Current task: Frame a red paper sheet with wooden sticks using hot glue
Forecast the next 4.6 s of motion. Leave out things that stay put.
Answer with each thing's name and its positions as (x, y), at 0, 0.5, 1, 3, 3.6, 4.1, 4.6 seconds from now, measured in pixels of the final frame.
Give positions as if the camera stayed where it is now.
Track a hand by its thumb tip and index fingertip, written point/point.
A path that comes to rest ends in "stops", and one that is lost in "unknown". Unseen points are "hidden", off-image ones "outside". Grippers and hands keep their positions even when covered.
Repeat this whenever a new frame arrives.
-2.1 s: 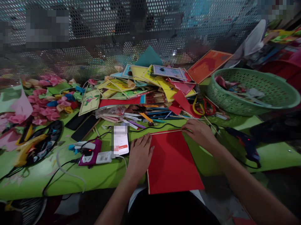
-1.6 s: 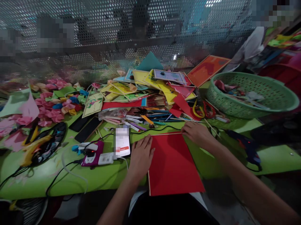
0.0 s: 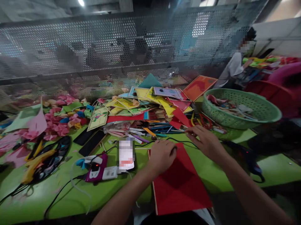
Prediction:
thin wooden stick: (165, 144) (162, 155) (162, 153) (159, 131) (158, 134) (155, 132) (153, 136)
orange-handled cutting pliers: (151, 132) (151, 132) (151, 132) (183, 118) (178, 124) (175, 128) (174, 131)
left hand: (174, 149)/(175, 151) (179, 159)/(178, 160) (178, 158)/(177, 158) (173, 124)/(173, 126) (172, 126)/(171, 130) (164, 126)/(167, 126) (164, 127)/(167, 128)
right hand: (187, 135)/(185, 134) (171, 128)/(169, 128) (150, 137)/(150, 124) (190, 123)/(187, 118) unknown

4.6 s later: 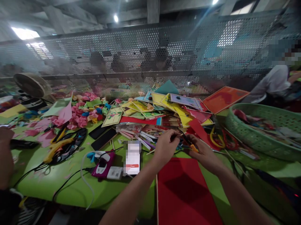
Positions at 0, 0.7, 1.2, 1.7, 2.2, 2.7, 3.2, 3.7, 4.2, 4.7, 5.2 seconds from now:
thin wooden stick: (165, 143) (164, 144) (164, 144) (163, 144) (162, 144) (163, 144) (182, 153) (192, 148) (183, 140) (179, 150) (178, 160)
orange-handled cutting pliers: (189, 142) (188, 143) (188, 141) (186, 141) (188, 140) (188, 137) (188, 134) (168, 129) (173, 135) stops
left hand: (178, 136)/(181, 138) (178, 138)/(182, 139) (177, 137)/(181, 139) (175, 138)/(176, 139) (176, 137)/(176, 141) (177, 138)/(178, 140) (188, 144)/(189, 144) (188, 147)/(191, 144) (178, 144)/(186, 135) (172, 147)/(175, 148) (167, 155)/(169, 156)

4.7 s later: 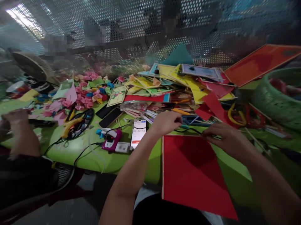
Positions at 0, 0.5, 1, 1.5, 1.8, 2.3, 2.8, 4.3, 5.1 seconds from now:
thin wooden stick: (187, 128) (185, 137) (184, 136) (186, 134) (185, 135) (186, 136) (185, 136) (176, 119) hidden
dark blue hot glue gun: (293, 156) (293, 156) (293, 156) (293, 156) (293, 156) (293, 156) (293, 156) outside (274, 157)
left hand: (180, 125)/(182, 126) (173, 132)/(175, 134) (174, 135)/(175, 136) (172, 132)/(175, 135) (172, 132)/(175, 135) (172, 133)/(176, 135) (172, 133)/(175, 135) (177, 114)/(176, 116) (167, 171)/(173, 160)
right hand: (204, 134)/(202, 137) (203, 135)/(201, 138) (203, 135)/(200, 138) (210, 134)/(208, 136) (209, 136)/(207, 138) (207, 136)/(205, 138) (207, 136)/(205, 138) outside unknown

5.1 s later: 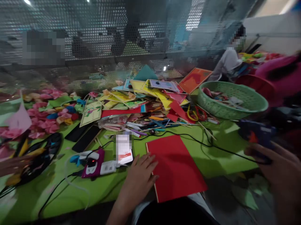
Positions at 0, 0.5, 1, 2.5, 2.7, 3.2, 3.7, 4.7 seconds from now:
dark blue hot glue gun: (215, 138) (201, 138) hidden (164, 141) (165, 141) (164, 142) (165, 141) (168, 141)
left hand: (157, 175)/(160, 163) (165, 177)/(164, 161) stops

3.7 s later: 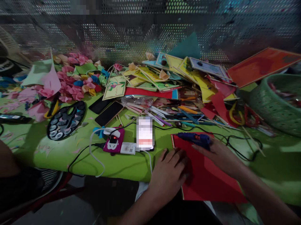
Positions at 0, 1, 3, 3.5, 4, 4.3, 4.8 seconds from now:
dark blue hot glue gun: (197, 139) (199, 139) hidden (204, 141) (204, 139) (202, 140) (211, 140)

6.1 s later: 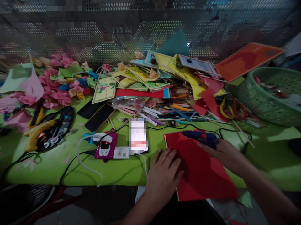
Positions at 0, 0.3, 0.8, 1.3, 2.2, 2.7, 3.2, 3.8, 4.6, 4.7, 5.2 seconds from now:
dark blue hot glue gun: (203, 137) (201, 138) (203, 138) (202, 138) (205, 138) (208, 137) (208, 138) (209, 137) (213, 138) (209, 138) (214, 137)
right hand: (197, 143)/(198, 147) (195, 144)/(196, 147) (198, 144)/(196, 145) (197, 144)/(195, 146) (199, 145)/(199, 147) (202, 144)/(206, 150) (203, 144)/(203, 146) (204, 144)/(202, 144) (206, 144)/(205, 145) (203, 144)/(203, 145) (208, 144)/(212, 151)

